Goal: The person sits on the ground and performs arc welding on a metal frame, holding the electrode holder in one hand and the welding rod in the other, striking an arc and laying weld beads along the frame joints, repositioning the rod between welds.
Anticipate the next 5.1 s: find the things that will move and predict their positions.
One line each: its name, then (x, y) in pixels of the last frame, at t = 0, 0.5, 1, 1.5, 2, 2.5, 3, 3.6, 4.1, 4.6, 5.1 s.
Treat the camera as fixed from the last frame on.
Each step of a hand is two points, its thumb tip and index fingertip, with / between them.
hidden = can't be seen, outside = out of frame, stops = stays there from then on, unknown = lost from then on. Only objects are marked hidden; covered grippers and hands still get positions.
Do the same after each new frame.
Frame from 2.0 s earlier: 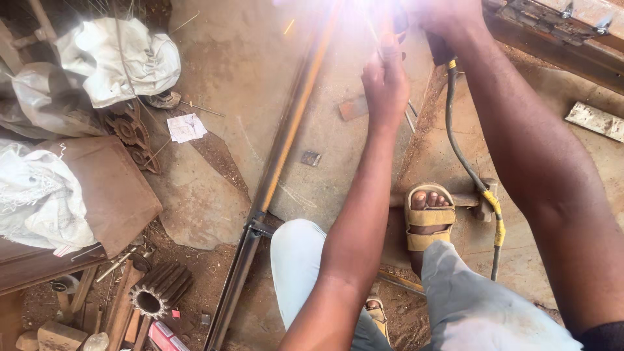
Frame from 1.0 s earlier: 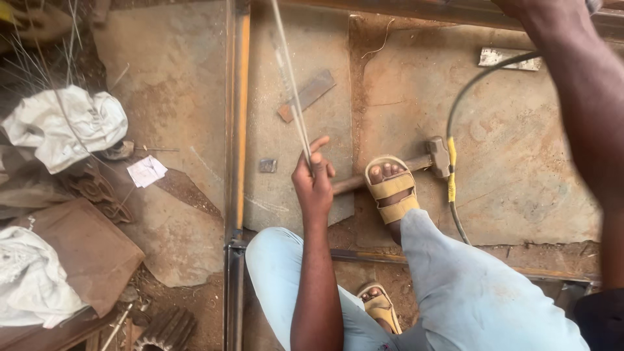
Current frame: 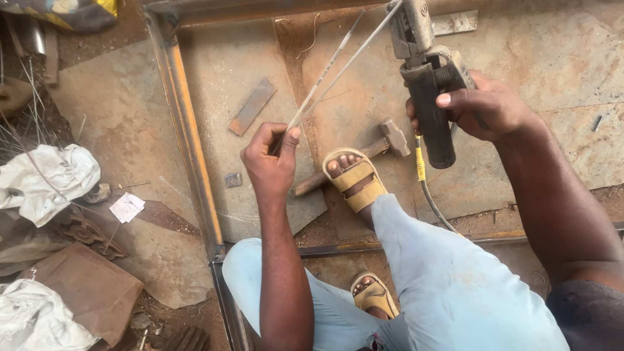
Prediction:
black electrode holder with cable: (427, 86) (431, 92) outside outside outside outside outside outside outside outside outside
grey welding rod: (320, 78) (290, 90) (475, 235) hidden hidden hidden outside outside outside outside outside
grey welding rod: (349, 64) (330, 62) (496, 133) outside hidden hidden outside outside outside outside outside
left hand: (297, 126)/(292, 131) (280, 117)/(267, 118) (361, 182)/(332, 193) unknown
right hand: (444, 102)/(416, 98) (453, 106)/(420, 86) outside unknown

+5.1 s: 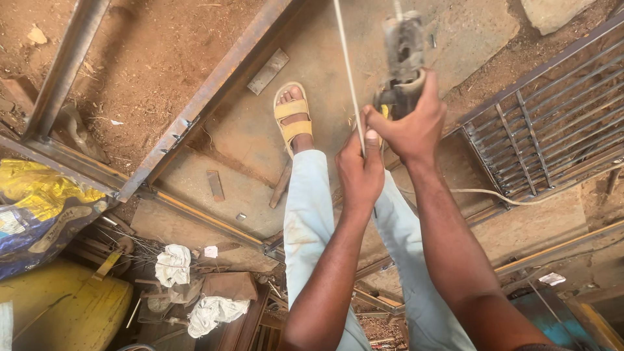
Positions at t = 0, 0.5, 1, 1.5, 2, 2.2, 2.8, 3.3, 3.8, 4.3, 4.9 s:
black electrode holder with cable: (404, 80) (390, 79) (392, 82) (392, 80) (391, 79) (391, 78) (389, 77) stops
grey welding rod: (351, 83) (344, 87) (344, 87) (345, 87) (343, 87) (344, 87) (342, 87) stops
grey welding rod: (398, 9) (379, 14) (381, 15) (382, 13) (380, 14) (380, 13) (377, 13) (375, 11) stops
left hand: (372, 128)/(367, 106) (365, 132)/(366, 121) (364, 133)/(365, 121) (365, 133)/(364, 117) (364, 133)/(361, 115) (365, 133)/(363, 118) (362, 134)/(365, 123) (362, 131)/(361, 117) (362, 131)/(364, 121) (360, 132)/(357, 112) (359, 131)/(358, 115)
right hand: (369, 107)/(405, 79) (359, 105)/(395, 73) (360, 109)/(396, 77) (361, 109)/(397, 76) (359, 108)/(392, 77) (360, 109)/(393, 77) (357, 107)/(392, 77) stops

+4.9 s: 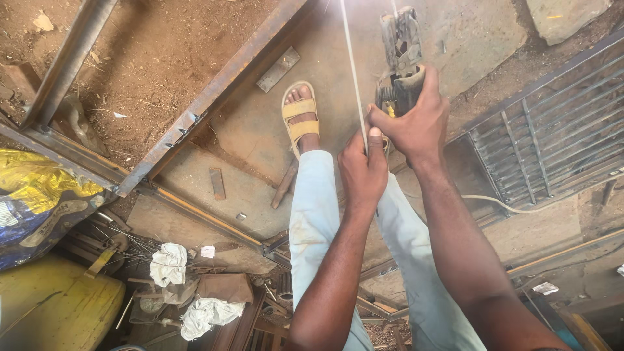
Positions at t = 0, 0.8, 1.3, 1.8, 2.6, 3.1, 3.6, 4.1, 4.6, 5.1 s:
black electrode holder with cable: (405, 73) (406, 70) (404, 69) (402, 69) (402, 68) (401, 68) (399, 66) (398, 64) stops
right hand: (371, 105)/(407, 74) (370, 102)/(408, 71) (370, 101)/(407, 71) (368, 102)/(405, 70) (368, 99)/(404, 69) (368, 100)/(406, 65) (366, 99)/(402, 69) (365, 99)/(400, 67) stops

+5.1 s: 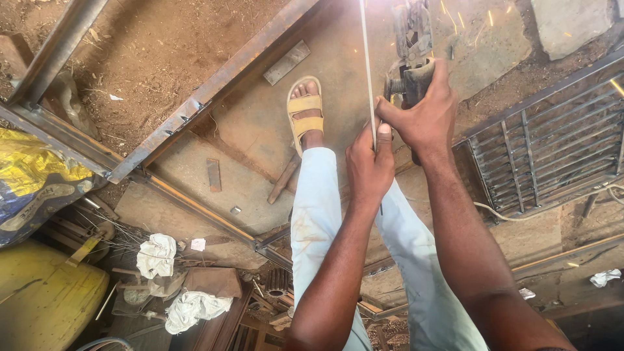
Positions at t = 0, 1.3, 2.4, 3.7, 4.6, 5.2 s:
black electrode holder with cable: (414, 65) (412, 63) (412, 60) (437, 58) (483, 23) (452, 4)
grey welding rod: (370, 83) (367, 82) (367, 81) (378, 71) (440, 36) (427, 31)
left hand: (387, 122)/(380, 105) (385, 122)/(381, 108) (384, 121)/(378, 102) (391, 116)/(384, 88) (439, 83)/(433, 63) (443, 72)/(415, 40)
right hand: (380, 97)/(417, 68) (377, 95)/(415, 65) (377, 94)/(414, 63) (386, 82)/(439, 52) (430, 57)/(499, 5) (416, 36)/outside

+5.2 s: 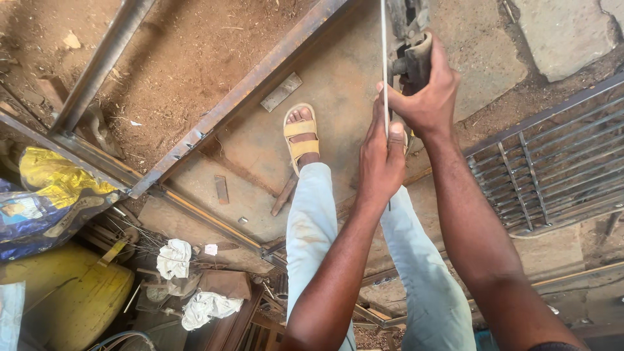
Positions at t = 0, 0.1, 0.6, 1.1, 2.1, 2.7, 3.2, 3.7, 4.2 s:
black electrode holder with cable: (413, 54) (410, 50) (416, 48) (418, 47) (420, 43) (419, 42) (419, 44) (439, 51) (455, 47)
grey welding rod: (385, 83) (384, 80) (389, 78) (390, 76) (394, 77) (393, 77) (393, 75) (395, 73) (392, 81)
left hand: (398, 122)/(378, 89) (400, 121)/(377, 88) (401, 119)/(383, 91) (402, 120)/(384, 89) (405, 122)/(386, 89) (406, 121)/(387, 88) (403, 119)/(387, 90) (399, 126)/(388, 90) (412, 152)/(403, 115)
right hand: (382, 83)/(423, 31) (379, 81)/(421, 28) (384, 80)/(417, 34) (385, 76)/(418, 33) (385, 72)/(421, 25) (387, 72)/(418, 31) (391, 77)/(418, 36) (397, 75)/(449, 28) (413, 90)/(453, 46)

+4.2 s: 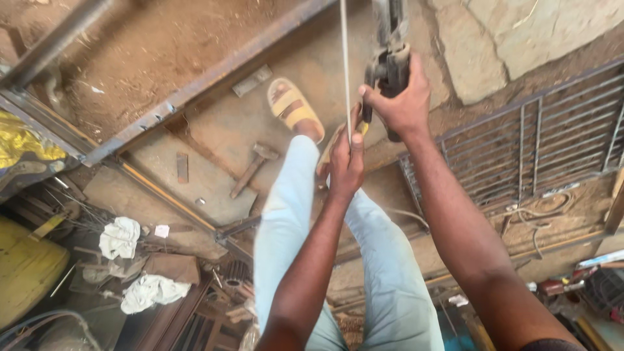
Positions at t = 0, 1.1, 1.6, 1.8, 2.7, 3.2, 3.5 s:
black electrode holder with cable: (392, 60) outside outside outside outside stops
grey welding rod: (347, 78) outside outside outside outside stops
left hand: (357, 132)/(354, 106) outside outside outside outside stops
right hand: (362, 88)/(391, 60) outside outside outside outside outside outside

